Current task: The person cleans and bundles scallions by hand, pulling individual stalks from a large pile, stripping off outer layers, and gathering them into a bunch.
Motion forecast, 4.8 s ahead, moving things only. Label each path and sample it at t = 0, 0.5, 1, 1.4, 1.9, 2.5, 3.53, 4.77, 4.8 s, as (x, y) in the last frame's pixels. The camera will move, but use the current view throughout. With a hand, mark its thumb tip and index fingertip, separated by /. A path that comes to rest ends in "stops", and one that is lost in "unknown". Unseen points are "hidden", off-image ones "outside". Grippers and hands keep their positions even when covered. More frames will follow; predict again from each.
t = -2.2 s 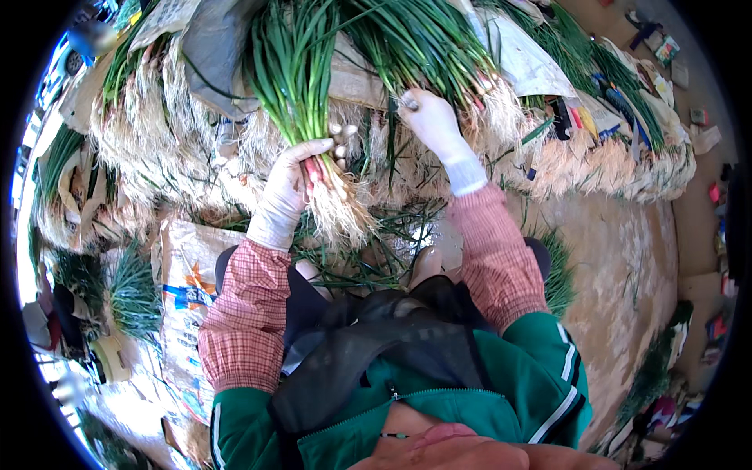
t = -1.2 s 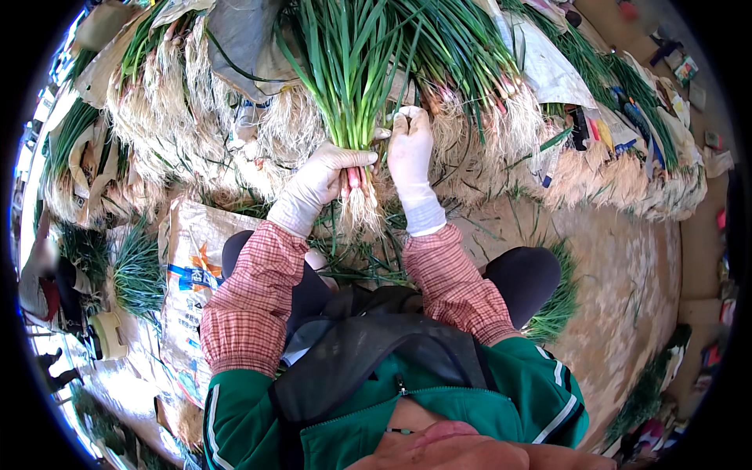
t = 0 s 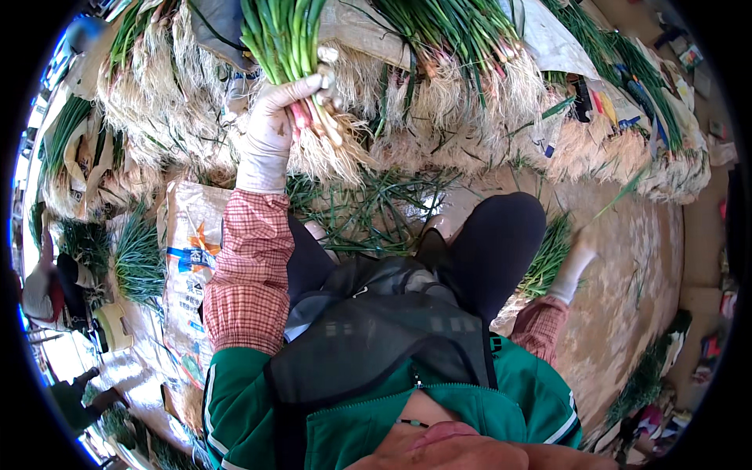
left hand: (311, 79)/(326, 65) (342, 84)/(351, 73) (341, 101)/(349, 98) (351, 104)/(362, 100) (333, 96)/(348, 84) (351, 109)/(363, 101) (356, 104)/(363, 92) (355, 123)/(367, 119) (355, 123)/(366, 119)
right hand: (572, 228)/(572, 228) (435, 70)/(440, 57) (388, 115)/(391, 123) (369, 71)/(359, 84) (361, 135)/(359, 126) (419, 112)/(412, 120) (429, 63)/(436, 59) (374, 100)/(376, 104) (374, 99)/(374, 103)

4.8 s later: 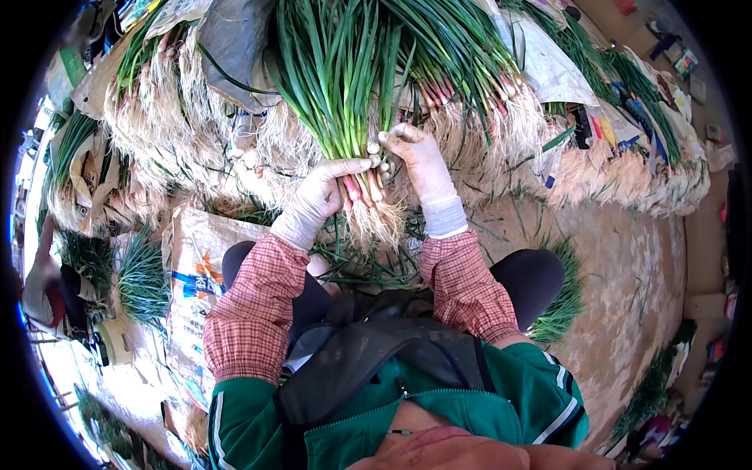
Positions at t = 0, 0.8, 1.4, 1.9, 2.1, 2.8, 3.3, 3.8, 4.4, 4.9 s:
left hand: (363, 163)/(374, 159) (354, 158)/(368, 162) (369, 162)/(369, 173) (352, 154)/(366, 144) (364, 151)/(375, 141) (376, 155)/(373, 169) (371, 178)/(361, 158) (379, 176)/(368, 147) (365, 174)/(366, 168) (319, 138)/(329, 96)
right hand: (381, 138)/(382, 142) (356, 124)/(356, 126) (392, 131)/(382, 129) (390, 132)/(374, 141) (437, 104)/(430, 109) (566, 200)/(566, 189) (344, 134)/(354, 124) (360, 129)/(363, 126) (365, 126)/(355, 126) (447, 188)/(443, 188)

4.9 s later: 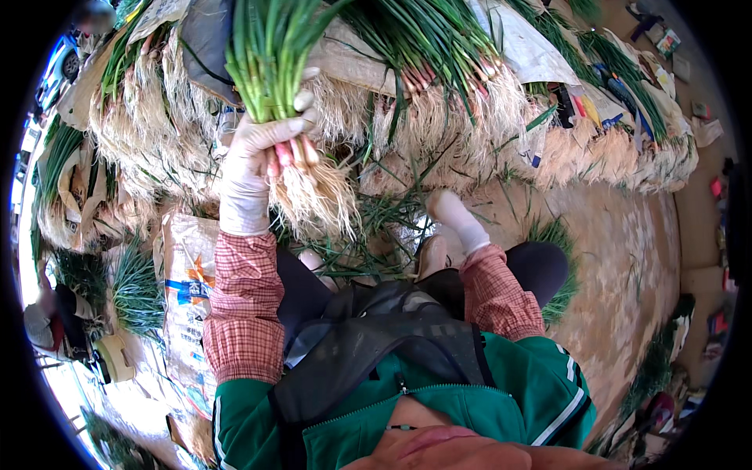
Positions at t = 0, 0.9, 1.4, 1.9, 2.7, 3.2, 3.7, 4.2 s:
single scallion stalk: hidden (402, 61) (389, 65) (383, 75) hidden hidden hidden hidden
loose green scallion leaf: hidden hidden (446, 79) (450, 106) hidden hidden hidden hidden
single scallion stalk: hidden hidden hidden hidden hidden (402, 65) (377, 68) (326, 64)
left hand: (303, 123)/(311, 84) (371, 132)/(382, 122) (368, 138)/(376, 134) (374, 151)/(372, 140) (353, 136)/(356, 124) (364, 131)/(382, 120) (352, 139)/(372, 133) (298, 134)/(324, 118)
right hand: (435, 172)/(430, 172) (421, 132)/(420, 131) (418, 94)/(406, 94) (415, 124)/(407, 124) (406, 130)/(397, 135) (403, 165)/(404, 169) (398, 103)/(383, 102) (412, 152)/(418, 158)

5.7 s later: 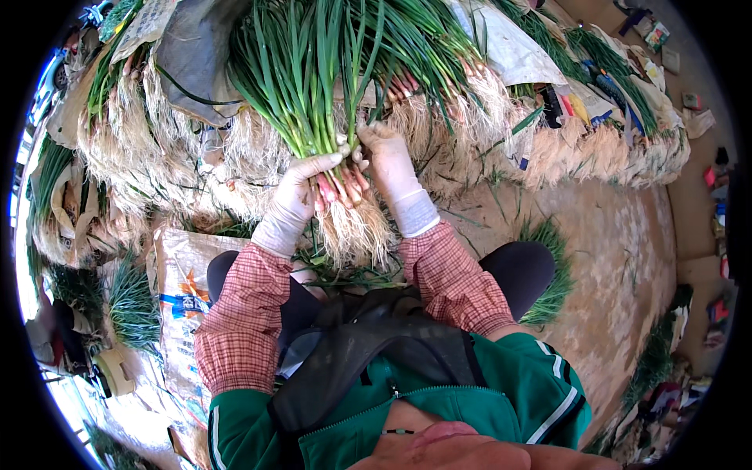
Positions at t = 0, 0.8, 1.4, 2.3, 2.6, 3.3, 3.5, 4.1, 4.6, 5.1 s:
single scallion stalk: hidden (428, 61) (378, 97) hidden hidden hidden hidden hidden hidden hidden
single scallion stalk: hidden hidden hidden hidden hidden (378, 92) (356, 99) hidden hidden hidden
left hand: (335, 154)/(351, 146) (329, 140)/(357, 118) (329, 155)/(358, 142) (339, 143)/(364, 136) (348, 150)/(358, 140) (337, 153)/(354, 145) (333, 150)/(357, 133) (295, 151)/(331, 129) (309, 150)/(340, 135) (277, 135)/(309, 108)
right hand: (357, 128)/(352, 133) (433, 119)/(429, 120) (367, 147)/(357, 140) (384, 135)/(380, 140) (369, 135)/(353, 134) (391, 151)/(397, 162) (395, 146)/(393, 156) (361, 167)/(366, 146) (395, 188)/(389, 181) (447, 121)/(441, 113)

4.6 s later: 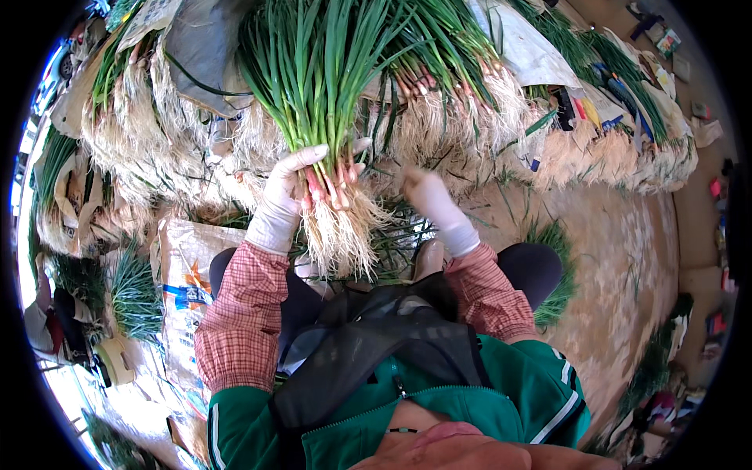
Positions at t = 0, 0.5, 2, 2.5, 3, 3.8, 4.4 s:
single scallion stalk: hidden hidden (464, 69) (420, 89) (409, 104) hidden hidden
left hand: (319, 146)/(350, 131) (286, 131)/(319, 103) (350, 152)/(376, 130) (365, 158)/(386, 136) (345, 158)/(374, 136) (328, 140)/(349, 114) (325, 148)/(343, 135)
right hand: (404, 185)/(397, 177) (459, 119)/(452, 111) (476, 117)/(475, 115) (421, 154)/(433, 151) (365, 152)/(359, 147) (380, 129)/(378, 127) (368, 138)/(366, 137)

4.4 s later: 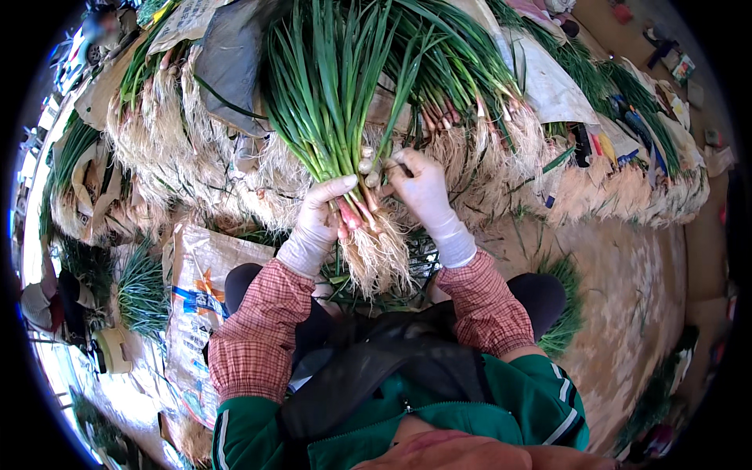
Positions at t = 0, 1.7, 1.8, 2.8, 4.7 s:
left hand: (351, 178)/(368, 166) (328, 175)/(350, 160) (335, 176)/(359, 160) (362, 160)/(384, 137) (369, 183)/(394, 168)
right hand: (391, 168)/(389, 168) (404, 178)/(396, 170) (395, 166)/(387, 157) (500, 123)/(500, 117) (412, 144)/(399, 139)

